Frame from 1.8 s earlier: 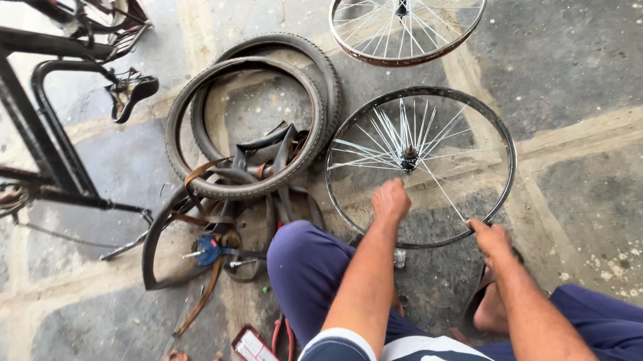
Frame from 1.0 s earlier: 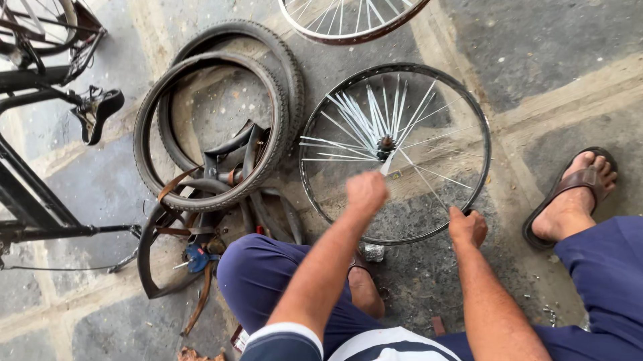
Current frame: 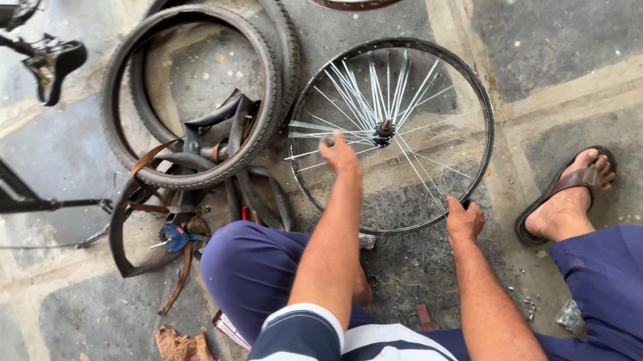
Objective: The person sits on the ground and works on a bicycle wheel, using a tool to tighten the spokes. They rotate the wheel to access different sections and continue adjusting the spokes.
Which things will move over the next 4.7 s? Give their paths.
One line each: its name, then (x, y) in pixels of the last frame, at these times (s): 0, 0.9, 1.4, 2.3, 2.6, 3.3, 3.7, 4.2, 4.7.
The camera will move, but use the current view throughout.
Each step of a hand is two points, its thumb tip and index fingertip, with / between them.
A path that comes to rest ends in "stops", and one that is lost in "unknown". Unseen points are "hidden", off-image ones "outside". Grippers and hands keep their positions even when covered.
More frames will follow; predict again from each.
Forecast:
black-rimmed bicycle wheel with loose spokes: (391, 136) (387, 136) (376, 136) (377, 138) (375, 139) (369, 139) stops
left hand: (339, 134)/(329, 138) (424, 216)/(421, 218) (431, 198)/(430, 200) (434, 198)/(436, 203) (433, 194)/(439, 201) stops
right hand: (451, 198)/(458, 204) (460, 187)/(475, 192) (496, 216)/(496, 210) (470, 218)/(470, 214) (470, 219)/(473, 214) (456, 216)/(457, 214) (456, 215)/(455, 215) (462, 207)/(453, 224) (461, 207)/(449, 219)

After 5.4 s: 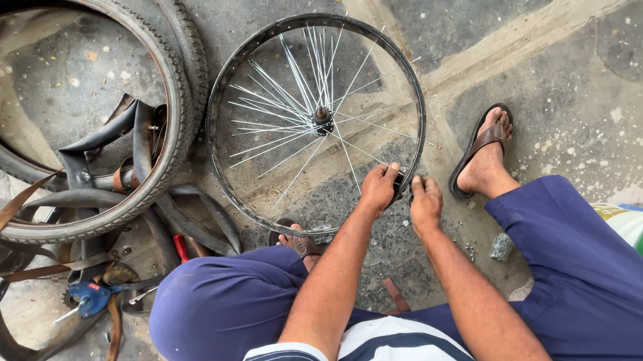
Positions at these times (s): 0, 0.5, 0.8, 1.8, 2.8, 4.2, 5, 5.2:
black-rimmed bicycle wheel with loose spokes: (316, 123) (319, 119) (326, 118) (319, 121) (320, 119) (330, 134) stops
left hand: (396, 165)/(399, 176) (370, 163)/(350, 153) (394, 182)/(386, 180) (396, 172)/(398, 179) (395, 169)/(397, 178) (400, 174)/(399, 182) (399, 173)/(396, 178) (400, 178)/(398, 183)
right hand: (419, 176)/(414, 179) (418, 153)/(415, 162) (422, 148)/(416, 156) (426, 195)/(421, 186) (415, 195)/(415, 189) (416, 186)/(405, 197) (415, 184)/(406, 196) (415, 189)/(411, 195)

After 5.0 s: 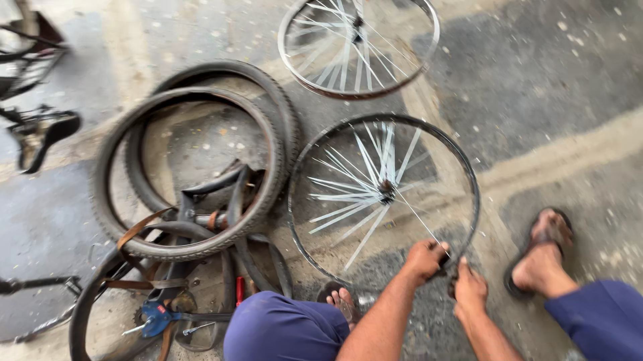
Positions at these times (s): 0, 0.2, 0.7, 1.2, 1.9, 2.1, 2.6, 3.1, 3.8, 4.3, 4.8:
black-rimmed bicycle wheel with loose spokes: (384, 202) (385, 201) (384, 192) (384, 192) (381, 191) (381, 188) (379, 186) (379, 186) (372, 187) (375, 191) (378, 203)
left hand: (447, 244)/(444, 250) (448, 250)/(446, 256) (446, 242)/(445, 254) (446, 241)/(445, 252) (450, 246)/(444, 253) (445, 238)/(439, 248) (441, 237)/(437, 242) (439, 236)/(432, 238) (435, 235)/(431, 241) (408, 230)/(387, 223) (363, 203)/(365, 201)
right hand: (463, 259)/(454, 270) (463, 264)/(459, 270) (454, 264)/(455, 266) (459, 260)/(454, 266) (459, 260)/(454, 268) (459, 258)/(451, 262) (458, 256)/(449, 262) (456, 251)/(449, 260) (460, 248)/(448, 255) (439, 249)/(442, 252) (442, 262)/(450, 255)

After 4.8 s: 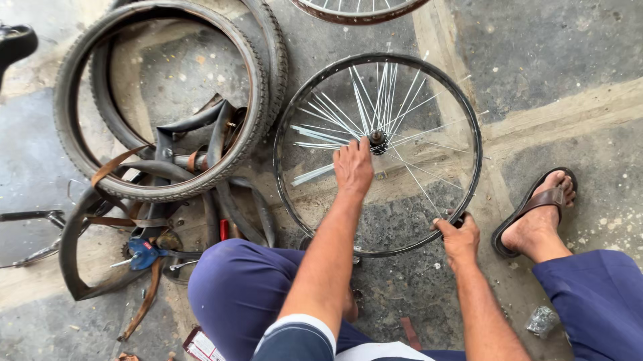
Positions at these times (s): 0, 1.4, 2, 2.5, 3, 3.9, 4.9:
black-rimmed bicycle wheel with loose spokes: (378, 153) (372, 170) (378, 182) (387, 173) (376, 177) (406, 176) (408, 176)
small clear plastic packet of spoke nipples: (542, 321) (542, 321) (542, 321) (542, 321) (532, 319) (516, 315) (543, 343)
left hand: (360, 152)/(363, 150) (343, 161)/(347, 154) (415, 205)/(414, 218) (429, 239)/(429, 243) (423, 233)/(420, 236) (421, 226)/(415, 230) (420, 225)/(415, 229)
right hand: (438, 221)/(449, 214) (442, 217)/(446, 215) (444, 208)/(451, 203) (463, 211)/(465, 208) outside (500, 313)/(519, 312) (474, 321)/(495, 324)

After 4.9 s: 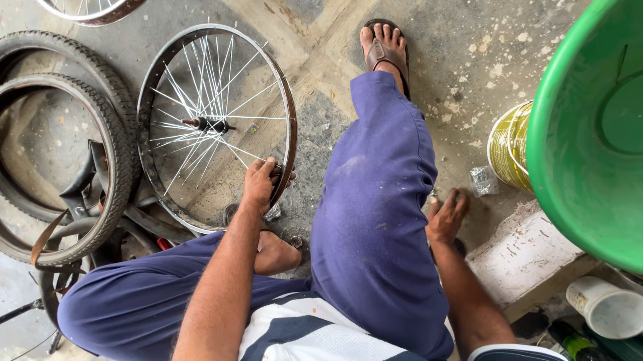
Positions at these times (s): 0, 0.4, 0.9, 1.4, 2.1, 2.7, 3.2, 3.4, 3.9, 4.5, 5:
black-rimmed bicycle wheel with loose spokes: (216, 130) (219, 130) (219, 131) (218, 133) (208, 140) (210, 131) (223, 115) (221, 118) (217, 123) (216, 123) (216, 130)
handful of small metal spoke nipples: hidden hidden hidden hidden hidden hidden (453, 201) (431, 194) (448, 204) (450, 217) (436, 207)
left hand: (271, 157)/(277, 163) (270, 159)/(277, 166) (271, 161)/(277, 166) (271, 162)/(276, 168) (265, 158)/(272, 163) (264, 154)/(270, 160) (270, 145)/(274, 149) (268, 148)/(273, 153) (266, 152)/(271, 158) stops
right hand: (435, 197)/(456, 186) (421, 191)/(440, 171) (412, 187)/(418, 168) (407, 193)/(412, 173) (421, 199)/(416, 186) (422, 199)/(420, 194) (457, 189)/(453, 191) (432, 198)/(437, 193) (446, 200)/(447, 198) (446, 204)/(444, 201) (433, 204)/(437, 202)

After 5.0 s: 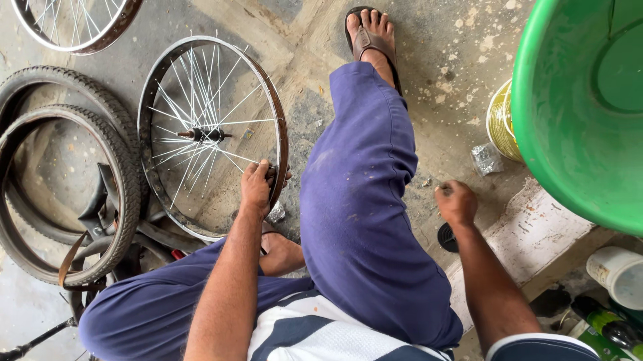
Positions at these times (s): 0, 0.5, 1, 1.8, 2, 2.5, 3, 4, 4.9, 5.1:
black-rimmed bicycle wheel with loose spokes: (212, 138) (214, 139) (216, 141) (219, 137) (221, 138) (216, 140) (257, 141) (265, 123) stops
handful of small metal spoke nipples: (444, 191) (426, 192) (451, 189) (453, 188) (452, 191) hidden hidden hidden hidden hidden
left hand: (264, 157)/(271, 163) (266, 160)/(273, 165) (269, 161)/(276, 165) (271, 158)/(277, 163) (272, 157)/(279, 162) (272, 159)/(279, 164) (324, 142)/(330, 143) (325, 119)/(338, 119) (320, 117)/(335, 118) (319, 118)/(335, 119)
right hand: (440, 188)/(444, 186) (426, 191)/(425, 182) (440, 188)/(444, 183) (446, 187)/(449, 184) (439, 188)/(439, 184) (436, 167)/(439, 166) (398, 62)/(401, 59) (353, 117)/(354, 109) stops

